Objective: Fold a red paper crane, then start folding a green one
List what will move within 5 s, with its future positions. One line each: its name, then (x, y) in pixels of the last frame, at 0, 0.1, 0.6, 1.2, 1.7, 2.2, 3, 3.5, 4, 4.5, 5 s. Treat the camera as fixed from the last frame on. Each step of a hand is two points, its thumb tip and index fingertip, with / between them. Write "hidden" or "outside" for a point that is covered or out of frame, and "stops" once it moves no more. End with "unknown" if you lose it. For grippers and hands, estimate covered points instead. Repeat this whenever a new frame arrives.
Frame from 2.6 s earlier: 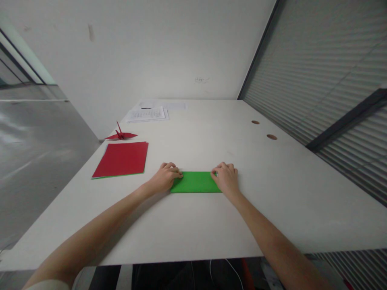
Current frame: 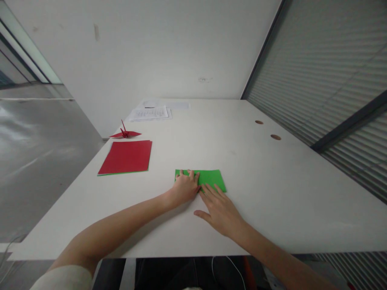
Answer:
left hand: (200, 186)/(198, 173) (200, 186)/(198, 173) (199, 186)/(198, 173) (199, 187)/(199, 173) (187, 189)/(191, 178) (193, 187)/(192, 176) (191, 187)/(192, 176) (182, 200)/(187, 189) (183, 206)/(188, 193) (181, 214)/(189, 193) (176, 202)/(180, 195)
right hand: (194, 211)/(199, 190) (195, 213)/(200, 191) (215, 211)/(219, 196) (202, 212)/(207, 195) (202, 215)/(207, 194) (202, 214)/(207, 194) (193, 208)/(196, 189) (192, 213)/(194, 192) (193, 212)/(194, 192) (188, 222)/(190, 192) (189, 222)/(190, 193)

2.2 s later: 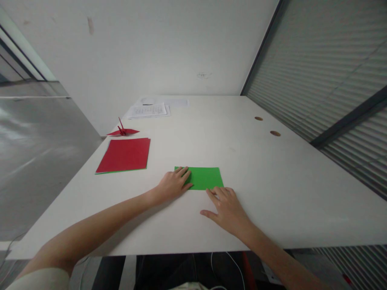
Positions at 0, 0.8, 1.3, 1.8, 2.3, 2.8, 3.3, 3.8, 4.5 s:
left hand: (192, 184)/(191, 173) (190, 184)/(191, 173) (181, 197)/(185, 186) (182, 203)/(187, 190) (180, 211)/(188, 190) (175, 199)/(178, 192) (188, 211)/(188, 194) (189, 213)/(187, 193) (196, 218)/(191, 192)
right hand: (201, 211)/(206, 191) (192, 205)/(195, 186) (191, 210)/(193, 189) (191, 209)/(193, 189) (187, 219)/(189, 189) (187, 218)/(188, 190) (188, 216)/(188, 190) (214, 208)/(213, 191) (194, 209)/(198, 190)

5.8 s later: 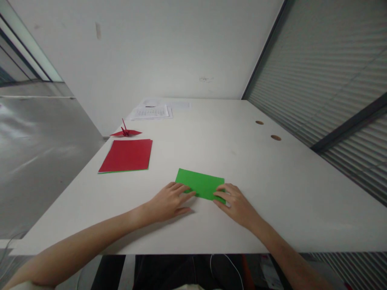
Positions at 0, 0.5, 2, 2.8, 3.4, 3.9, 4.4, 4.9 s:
left hand: (191, 211)/(196, 194) (192, 205)/(196, 196) (202, 250)/(206, 208) (201, 247)/(203, 206) (201, 247)/(198, 198) (200, 242)/(194, 197) (200, 242)/(195, 197) (192, 210)/(191, 192)
right hand: (215, 200)/(214, 196) (205, 216)/(200, 202) (202, 178)/(202, 179) stops

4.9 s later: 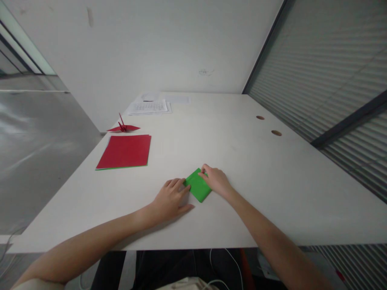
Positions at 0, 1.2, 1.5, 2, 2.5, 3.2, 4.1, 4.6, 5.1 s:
left hand: (192, 206)/(191, 188) (199, 223)/(199, 194) (199, 223)/(200, 196) (198, 223)/(200, 196) (198, 223)/(202, 197) (198, 224)/(204, 201) (199, 227)/(204, 203) (199, 226)/(204, 205) (199, 227)/(207, 198)
right hand: (200, 173)/(202, 173) (199, 173)/(202, 173) (199, 173)/(203, 174) (200, 173)/(202, 174) (199, 173)/(202, 174) (200, 173)/(203, 173) (205, 176)/(208, 174) stops

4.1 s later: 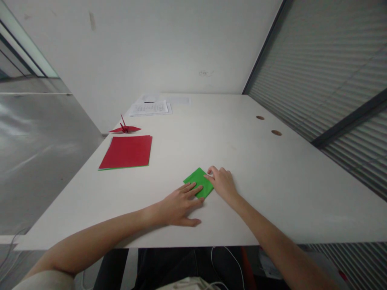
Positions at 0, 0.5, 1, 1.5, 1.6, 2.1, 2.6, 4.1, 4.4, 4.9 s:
left hand: (200, 225)/(204, 202) (199, 225)/(204, 204) (200, 225)/(208, 198) (200, 225)/(209, 197) (200, 225)/(209, 198) (201, 226)/(208, 197) (201, 226)/(208, 197) (198, 230)/(206, 201) (196, 230)/(206, 201) (199, 212)/(200, 184)
right hand: (205, 175)/(208, 174) (205, 176)/(209, 174) (206, 173)/(211, 173) (212, 172)/(210, 187) (216, 169)/(214, 181) (210, 198)/(203, 198) (212, 210)/(205, 193) (212, 203)/(208, 189) (213, 197)/(208, 187) (197, 197)/(199, 182)

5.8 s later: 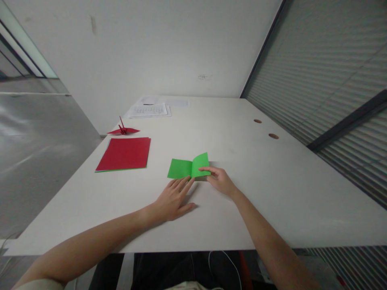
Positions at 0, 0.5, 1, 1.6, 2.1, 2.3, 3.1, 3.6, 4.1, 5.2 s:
green origami paper sheet: (190, 168) (189, 173) (191, 177) stops
left hand: (195, 206)/(196, 180) (194, 203)/(194, 185) (194, 207)/(194, 191) (194, 212)/(196, 198) (186, 196)/(195, 190) (187, 199)/(198, 193) (190, 201)/(197, 198) (189, 199)/(198, 192) (191, 201)/(197, 198) (195, 214)/(201, 196)
right hand: (207, 177)/(198, 170) (208, 182)/(201, 184) (210, 184)/(205, 186) (204, 177)/(203, 177) stops

